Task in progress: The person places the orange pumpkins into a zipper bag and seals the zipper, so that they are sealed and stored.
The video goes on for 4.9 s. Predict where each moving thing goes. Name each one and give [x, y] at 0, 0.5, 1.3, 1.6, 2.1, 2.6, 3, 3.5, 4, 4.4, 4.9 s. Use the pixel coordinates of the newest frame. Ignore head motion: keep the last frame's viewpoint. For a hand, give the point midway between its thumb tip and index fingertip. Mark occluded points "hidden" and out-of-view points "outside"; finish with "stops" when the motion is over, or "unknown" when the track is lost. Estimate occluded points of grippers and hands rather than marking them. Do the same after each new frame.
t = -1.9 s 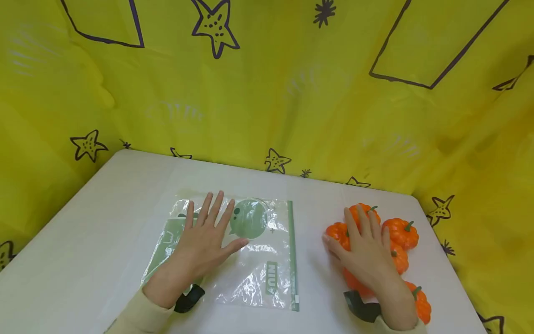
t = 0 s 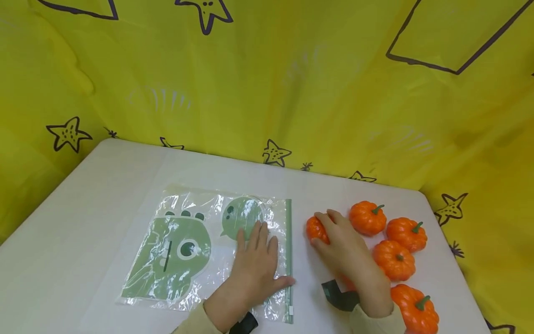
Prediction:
clear zipper bag with green dinosaur print: [214, 252] [212, 250] [216, 241] [216, 237] [216, 235] [215, 229] [219, 230] [222, 227] [219, 226] [221, 227] [223, 223]
small orange toy pumpkin: [320, 230] [321, 230] [314, 230] [307, 230] [304, 233] [304, 231] [301, 229] [296, 226] [295, 221] [288, 220] [281, 220]
left hand: [289, 260] [290, 259] [286, 258] [287, 256] [279, 256] [277, 242] [281, 236] [284, 240] [277, 245] [282, 236] [281, 233]
right hand: [318, 229] [320, 230] [313, 229] [306, 230] [303, 233] [303, 232] [304, 226] [303, 228] [300, 225] [299, 225] [297, 232]

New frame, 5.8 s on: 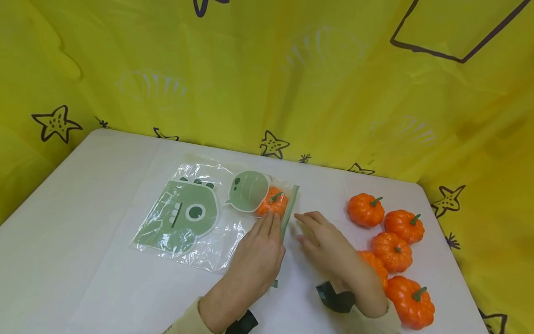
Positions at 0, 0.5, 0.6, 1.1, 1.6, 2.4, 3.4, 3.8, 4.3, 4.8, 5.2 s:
small orange toy pumpkin: [369, 271] [369, 271] [369, 271] [361, 270] [355, 262] [323, 235] [314, 228] [307, 221] [296, 219] [285, 215] [284, 216]
right hand: [301, 226] [338, 236] [344, 245] [352, 265] [352, 260] [321, 234] [316, 226] [306, 220] [303, 219] [299, 224] [299, 234]

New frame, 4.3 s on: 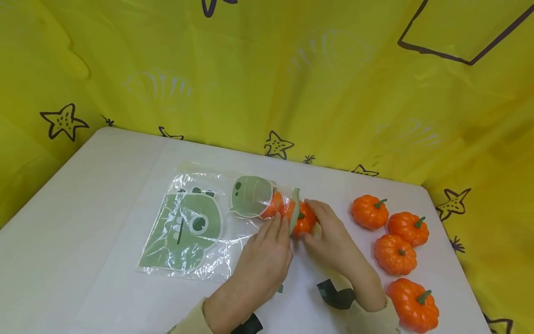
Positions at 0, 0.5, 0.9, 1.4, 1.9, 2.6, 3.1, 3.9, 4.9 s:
small orange toy pumpkin: [300, 219] [289, 214] [288, 216] [283, 213] [278, 207] [273, 204] stops
small orange toy pumpkin: [370, 212] [370, 212] [370, 212] [370, 212] [370, 212] [370, 212] [367, 211] [364, 211] [350, 221]
right hand: [307, 219] [302, 224] [303, 234] [300, 233] [297, 232] [310, 225] [359, 205] [362, 210] [353, 214]

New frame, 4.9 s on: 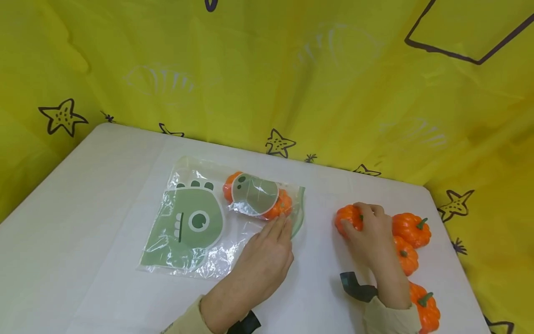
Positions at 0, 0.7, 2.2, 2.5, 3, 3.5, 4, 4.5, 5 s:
clear zipper bag with green dinosaur print: [223, 223] [222, 222] [221, 223] [222, 224] [220, 223] [219, 226] [230, 219] [226, 212] [226, 213]
small orange toy pumpkin: [239, 188] [239, 188] [239, 188] [239, 188] [239, 188] [239, 188] [223, 188] [226, 181] [227, 182]
small orange toy pumpkin: [351, 221] [322, 223] [305, 222] [299, 218] [298, 220] [289, 214] [292, 215] [292, 214] [289, 209]
right hand: [354, 214] [323, 220] [307, 222] [307, 218] [306, 224] [305, 227] [306, 235] [307, 231] [309, 223]

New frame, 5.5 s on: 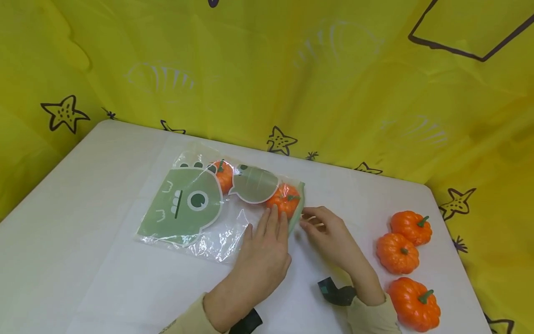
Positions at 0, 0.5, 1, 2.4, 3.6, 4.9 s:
small orange toy pumpkin: [415, 303] [415, 303] [415, 303] [415, 303] [410, 301] [349, 253]
left hand: [289, 232] [288, 230] [277, 224] [283, 227] [283, 231] [282, 239]
right hand: [305, 220] [296, 223] [293, 224] [354, 228] [393, 284] [336, 246]

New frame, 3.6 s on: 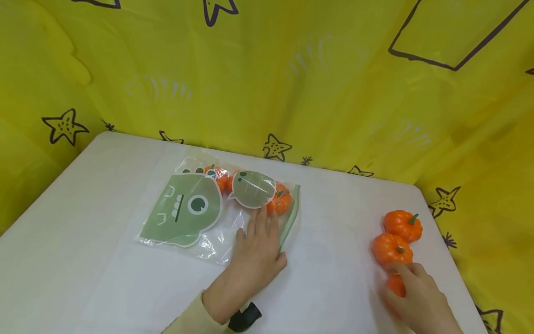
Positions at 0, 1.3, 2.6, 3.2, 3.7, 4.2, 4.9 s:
clear zipper bag with green dinosaur print: [222, 212] [222, 210] [225, 210] [226, 207] [226, 209] [226, 207] [221, 201]
small orange toy pumpkin: [238, 185] [238, 185] [238, 185] [238, 185] [238, 185] [236, 180] [234, 174]
small orange toy pumpkin: [277, 199] [277, 199] [277, 199] [277, 199] [277, 199] [276, 192] [272, 189]
small orange toy pumpkin: [405, 294] [345, 249] [298, 240] [290, 238] [290, 227] [285, 224] [278, 222]
left hand: [282, 233] [281, 239] [285, 233] [288, 231] [292, 232] [294, 230] [282, 225]
right hand: [389, 280] [333, 244] [297, 239] [296, 238] [301, 228] [298, 230] [294, 236]

